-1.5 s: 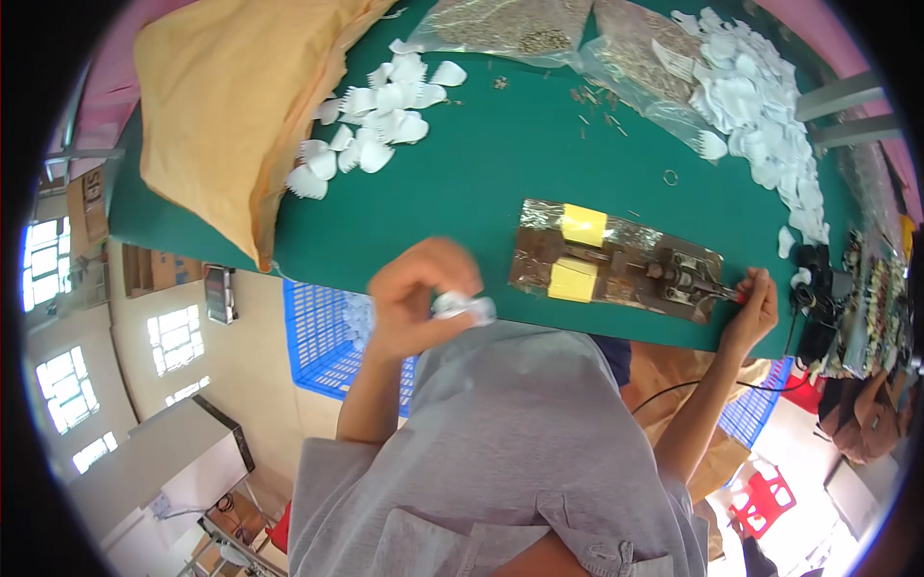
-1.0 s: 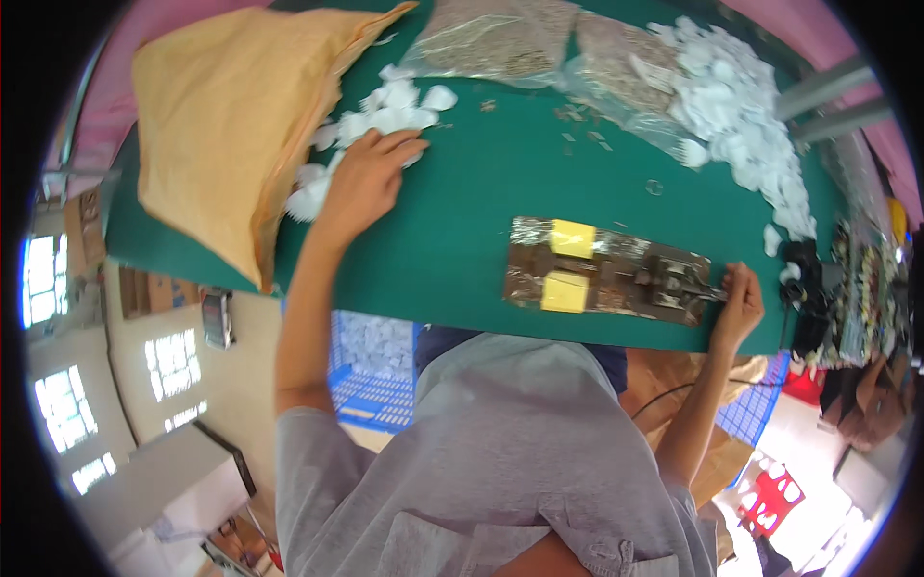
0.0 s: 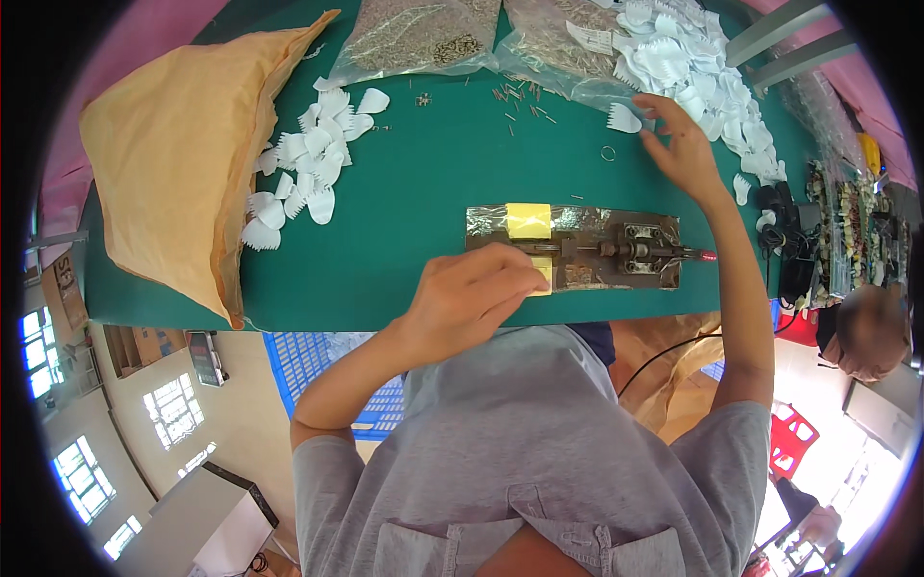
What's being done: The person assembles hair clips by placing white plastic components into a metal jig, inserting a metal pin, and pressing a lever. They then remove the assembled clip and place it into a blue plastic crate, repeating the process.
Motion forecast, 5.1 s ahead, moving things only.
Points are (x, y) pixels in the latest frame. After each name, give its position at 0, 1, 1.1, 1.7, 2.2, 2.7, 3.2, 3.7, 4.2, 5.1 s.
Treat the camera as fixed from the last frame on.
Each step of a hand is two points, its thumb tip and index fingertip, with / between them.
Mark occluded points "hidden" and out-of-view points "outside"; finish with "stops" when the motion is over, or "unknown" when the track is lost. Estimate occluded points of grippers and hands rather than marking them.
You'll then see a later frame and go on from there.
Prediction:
white toothed clip half: (379, 178) (533, 257) stops
white toothed clip half: (624, 118) (531, 240) stops
thin metal pin: hidden hidden hidden hidden (561, 124) (553, 169) (546, 247) hidden hidden hidden
small metal spring: hidden hidden hidden hidden hidden hidden hidden hidden (460, 117) (501, 170)
left hand: (522, 294)/(538, 288) (522, 264)/(509, 204) (523, 264)/(510, 203) (523, 265)/(516, 206) (527, 264)/(524, 235) stops
right hand: (644, 128)/(634, 103) (557, 253)/(545, 238) (555, 251)/(544, 238) (546, 259)/(543, 234) (568, 126)/(568, 121) (568, 185)/(564, 177) (557, 254)/(555, 239) (487, 114)/(480, 106) (471, 115)/(473, 111) (516, 174)/(512, 167)

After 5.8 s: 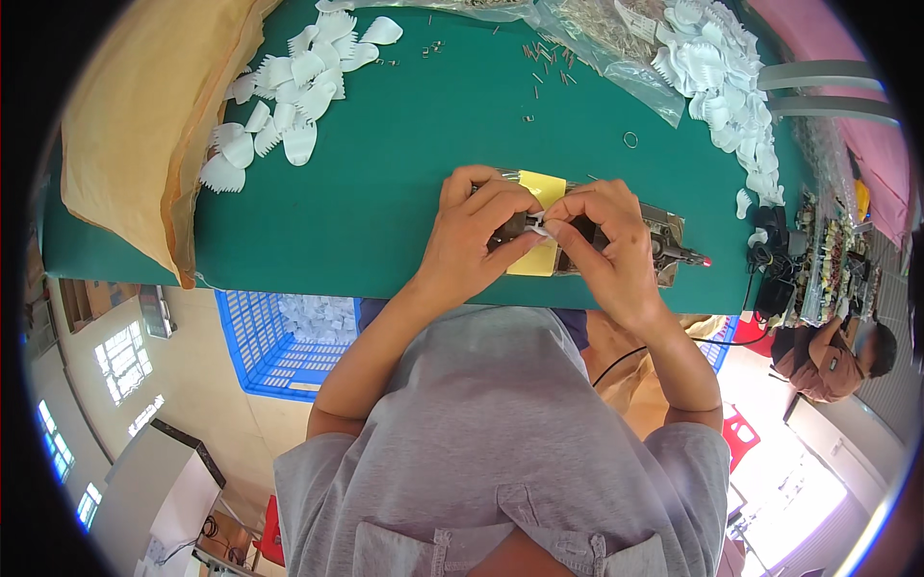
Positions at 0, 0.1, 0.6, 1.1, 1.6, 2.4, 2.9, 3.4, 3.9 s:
white toothed clip half: (538, 231) (538, 231) (541, 229) (526, 225) (533, 227) (533, 227) (472, 267) hidden hidden
white toothed clip half: (538, 217) (538, 217) (543, 214) (530, 212) (537, 214) (536, 217) (472, 256) hidden hidden
white toothed clip half: (381, 32) (381, 32) (381, 32) (381, 32) (381, 32) (381, 32) (381, 32) (379, 34) (414, 25)
white toothed clip half: (742, 203) (742, 203) (742, 203) (743, 204) (724, 201) (638, 161) stops
red-handled jig lever: (702, 260) (702, 260) (702, 260) (702, 260) (702, 260) (738, 274) (702, 258) (697, 255) hidden
right hand: (556, 228)/(555, 222) (555, 229)/(554, 222) (546, 223)/(547, 201) (736, 191)/(738, 184) (729, 198)/(730, 200) (752, 246)/(724, 245) (717, 229)/(703, 226) (708, 223)/(695, 221) (666, 178)/(673, 172)

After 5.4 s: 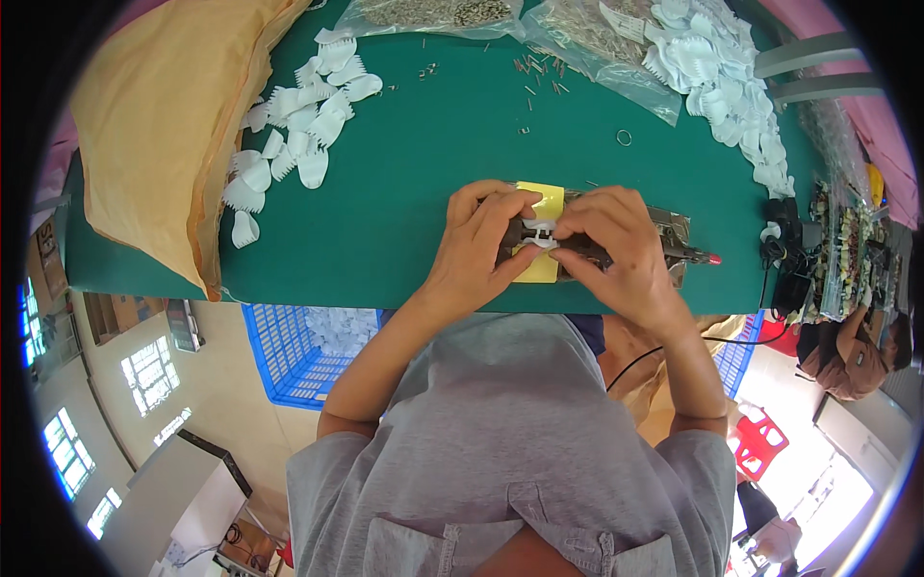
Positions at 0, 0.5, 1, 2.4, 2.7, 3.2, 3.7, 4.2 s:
small metal spring: (524, 130) (524, 130) (522, 133) (536, 230) (537, 228) hidden hidden hidden
left hand: (531, 252)/(536, 197) (531, 248)/(537, 204) (542, 248)/(550, 221) (541, 248)/(530, 220) stops
right hand: (560, 248)/(562, 235) (552, 243)/(559, 234) (544, 150)/(536, 137) (547, 235)/(551, 229) (550, 225)/(557, 216) (628, 120)/(626, 113) (566, 92)/(570, 89) (559, 94)/(570, 95)

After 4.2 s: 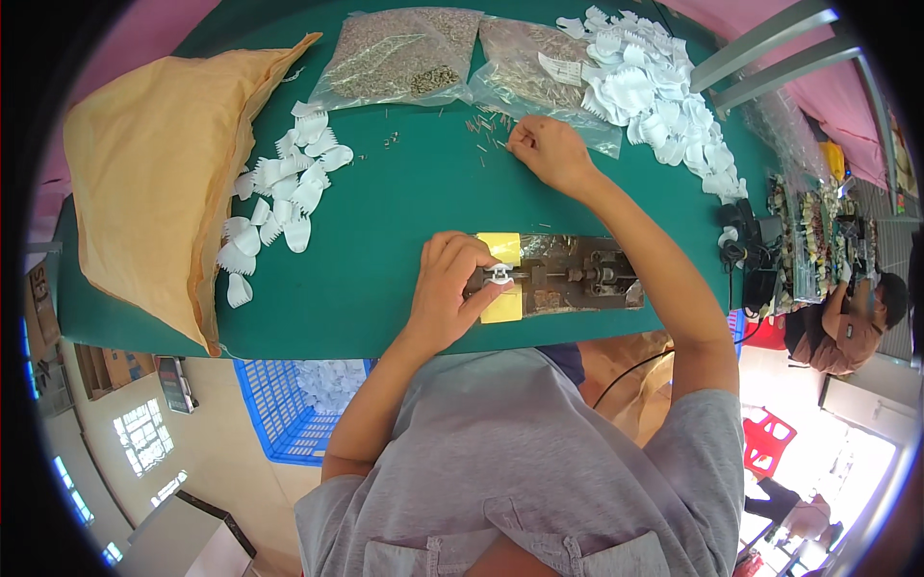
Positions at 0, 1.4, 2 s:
right hand: (509, 147)/(519, 146) (670, 265)/(663, 254) (700, 236)/(671, 235)

